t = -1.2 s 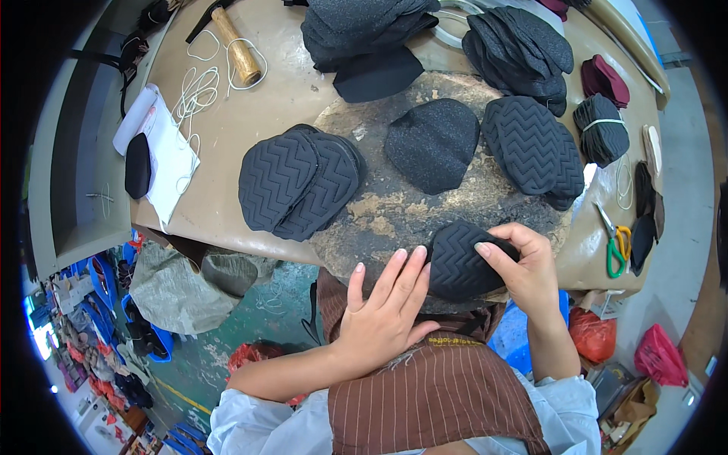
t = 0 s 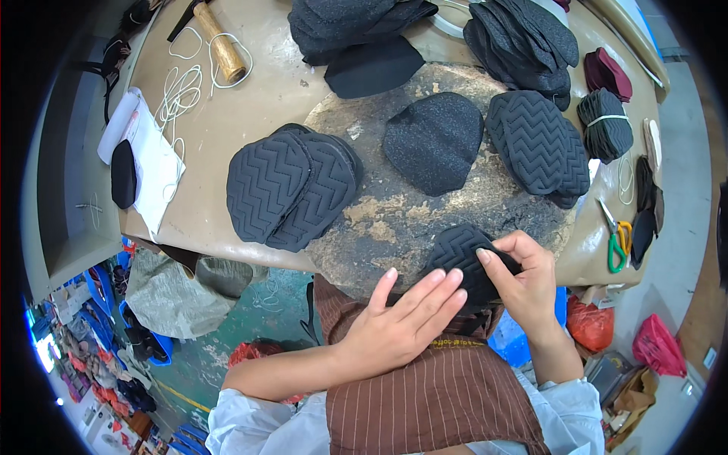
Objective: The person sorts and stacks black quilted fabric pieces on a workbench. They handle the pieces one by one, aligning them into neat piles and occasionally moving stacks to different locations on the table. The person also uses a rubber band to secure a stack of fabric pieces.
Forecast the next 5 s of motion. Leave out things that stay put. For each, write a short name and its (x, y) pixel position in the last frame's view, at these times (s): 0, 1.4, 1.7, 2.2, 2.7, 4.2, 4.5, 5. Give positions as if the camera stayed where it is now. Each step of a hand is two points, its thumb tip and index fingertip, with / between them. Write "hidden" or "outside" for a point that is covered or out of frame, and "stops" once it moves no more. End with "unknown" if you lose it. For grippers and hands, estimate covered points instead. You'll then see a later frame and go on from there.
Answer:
black zigzag quilted fabric piece: (466, 264) (275, 187) (270, 176) stops
black zigzag quilted fabric piece: (528, 140) (528, 140) (547, 142) (553, 158) (559, 248) (456, 263) stops
plain black speckled fabric piece: (433, 142) (433, 142) (429, 133) (428, 129) (456, 208) stops
left hand: (431, 331)/(449, 291) (265, 176)/(231, 136) (441, 200)/(446, 173) (439, 188)/(444, 166) (438, 263)/(449, 242) (430, 331)/(439, 302) (444, 332)/(436, 278) (478, 311)/(461, 247)
right hand: (482, 252)/(489, 252) (544, 188)/(564, 162) (547, 160)/(573, 115) (564, 188)/(571, 175) (576, 239)/(573, 223) (462, 258)/(464, 243) (477, 272)/(482, 258) (484, 253)/(502, 255)

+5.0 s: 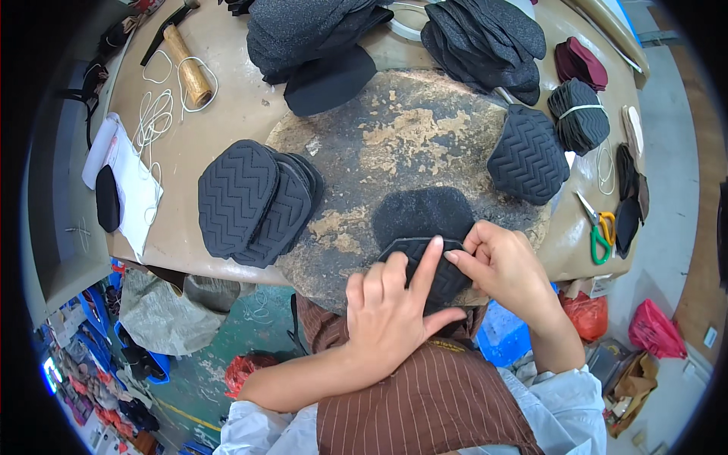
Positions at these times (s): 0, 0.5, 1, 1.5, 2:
black zigzag quilted fabric piece: (427, 268) (426, 306) (246, 225) (239, 201) (239, 201)
black zigzag quilted fabric piece: (528, 154) (528, 154) (528, 154) (480, 280) (427, 272)
left hand: (456, 314)/(432, 251) (418, 319)/(401, 262) (224, 217)/(193, 189) (395, 331)/(402, 309) (389, 330)/(394, 312)
right hand: (456, 256)/(475, 257) (456, 306)/(469, 301) (527, 187)/(541, 165) (504, 257)/(497, 238) (439, 261)/(439, 248)

